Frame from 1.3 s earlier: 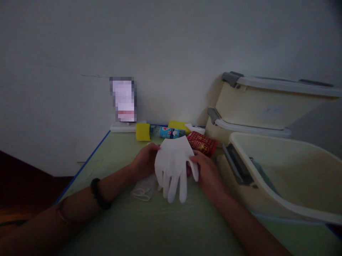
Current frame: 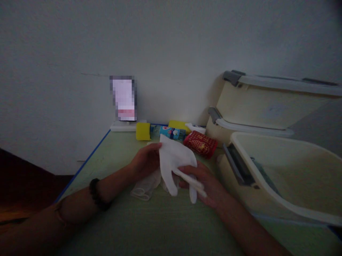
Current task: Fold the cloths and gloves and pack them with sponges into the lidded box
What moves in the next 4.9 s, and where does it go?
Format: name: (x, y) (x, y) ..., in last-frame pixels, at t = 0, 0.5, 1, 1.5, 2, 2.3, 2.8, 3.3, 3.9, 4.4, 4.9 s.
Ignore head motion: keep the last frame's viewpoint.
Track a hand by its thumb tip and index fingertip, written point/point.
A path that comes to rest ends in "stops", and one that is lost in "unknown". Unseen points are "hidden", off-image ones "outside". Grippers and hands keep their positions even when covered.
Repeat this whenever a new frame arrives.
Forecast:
white cotton glove: (177, 164) (172, 168) (172, 168) (162, 168) (166, 172) (164, 169) (164, 169) (162, 168) (160, 172) (158, 173) (164, 177)
left hand: (165, 144)/(171, 147) (165, 149)/(171, 141) (166, 149)/(173, 146) (158, 139)/(169, 145) (168, 152)/(172, 150) (163, 144)/(170, 146) (167, 154)/(170, 147) (164, 146)/(166, 146) (163, 143)/(162, 149) (163, 143)/(162, 149) (162, 141)/(169, 135)
right hand: (180, 168)/(177, 160) (176, 167)/(174, 165) (183, 159)/(182, 156) (166, 179)/(158, 168) (176, 170)/(167, 161) (172, 174)/(162, 158) (169, 175)/(159, 166) (167, 180)/(157, 174) (164, 188)/(160, 186) (160, 192)/(154, 190) (172, 167)/(171, 162)

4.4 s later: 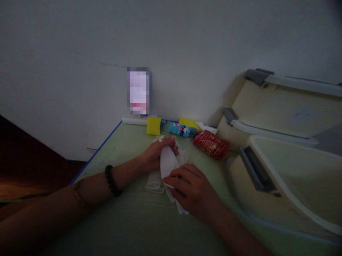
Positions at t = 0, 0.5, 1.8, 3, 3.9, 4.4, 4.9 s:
white cotton glove: (169, 168) (174, 172) (178, 153) (174, 160) (187, 175) (181, 175) (183, 166)
left hand: (175, 139)/(174, 144) (175, 137)/(182, 131) (173, 137)/(175, 137) (179, 141)/(179, 145) (180, 144)/(181, 147) (182, 146)/(178, 149) (184, 157)/(182, 150)
right hand: (170, 186)/(164, 183) (183, 163)/(182, 158) (188, 158)/(183, 167) (190, 159)/(186, 171) (190, 162)/(185, 156) (184, 165)/(183, 167) (187, 161)/(186, 153)

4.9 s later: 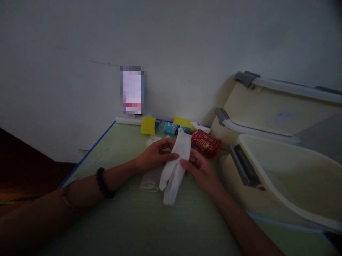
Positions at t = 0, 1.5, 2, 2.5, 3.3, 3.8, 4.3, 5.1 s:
white cotton glove: (177, 165) (181, 169) (178, 168) (173, 167) (176, 166) (178, 163) (181, 160) (188, 149)
left hand: (178, 156)/(176, 149) (175, 154)/(175, 150) (173, 152)/(173, 152) (174, 152)/(173, 149) (172, 153)/(172, 153) (178, 155)/(177, 149) (179, 160)/(181, 151) (188, 161)/(183, 149)
right hand: (180, 160)/(180, 152) (188, 156)/(185, 153) (189, 153)/(186, 151) (184, 161)/(181, 153) (189, 153)/(181, 157) (184, 156)/(180, 152) (187, 153)/(184, 150) (195, 156)/(189, 148)

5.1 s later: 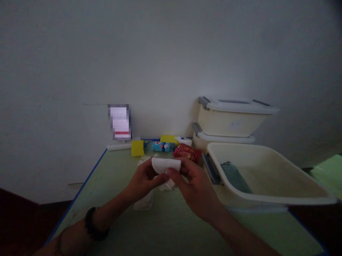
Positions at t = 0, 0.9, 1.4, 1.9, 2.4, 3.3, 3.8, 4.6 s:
white cotton glove: (167, 166) (250, 159) (254, 173) (252, 173) (250, 173) hidden hidden (252, 185)
open cream plastic box with gray latch: (256, 179) (248, 181) (251, 187) (246, 185) (248, 184) (245, 180) (253, 179) (253, 179)
left hand: (168, 176)/(165, 166) (223, 159)/(217, 141) (228, 164)/(227, 141) (230, 166)/(229, 141) (230, 165)/(228, 142) (223, 155)/(221, 144) (155, 169)/(162, 163) (144, 167)/(147, 164)
right hand: (169, 171)/(166, 165) (247, 155)/(240, 156) (254, 166)/(247, 166) unknown

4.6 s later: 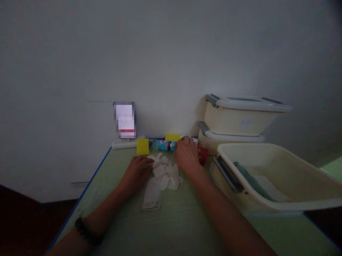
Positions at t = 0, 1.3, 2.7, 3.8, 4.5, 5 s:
white cotton glove: (187, 139) (165, 175) (167, 172) (166, 191) (162, 175) (171, 179)
left hand: (151, 167)/(154, 163) (164, 176)/(163, 166) (166, 176)/(163, 175) (162, 166)/(161, 165) (161, 168)/(161, 164) (171, 189)/(171, 172)
right hand: (180, 147)/(178, 145) (171, 170)/(167, 161) (176, 168)/(173, 173) (170, 176)/(164, 170) (169, 176)/(167, 179) (178, 163)/(177, 161)

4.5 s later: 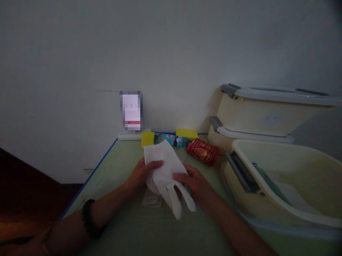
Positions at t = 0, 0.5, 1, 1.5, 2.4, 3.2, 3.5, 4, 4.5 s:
white cotton glove: (166, 171) (175, 175) (177, 174) (167, 172) (164, 172) (165, 171) (167, 185) (170, 193) (170, 198)
left hand: (165, 163)/(165, 158) (174, 187)/(176, 168) (175, 193)/(179, 179) (168, 168)/(166, 161) (165, 162)/(166, 156) (161, 157)/(162, 154) (168, 167)/(168, 162) (167, 163)/(169, 163) (168, 168)/(169, 166)
right hand: (173, 173)/(170, 175) (184, 159)/(183, 157) (184, 159)/(183, 160) (172, 171)/(170, 166) (176, 167)/(174, 171) (181, 168)/(184, 178) (177, 169)/(175, 176) (175, 171)/(174, 167) (179, 168)/(177, 162)

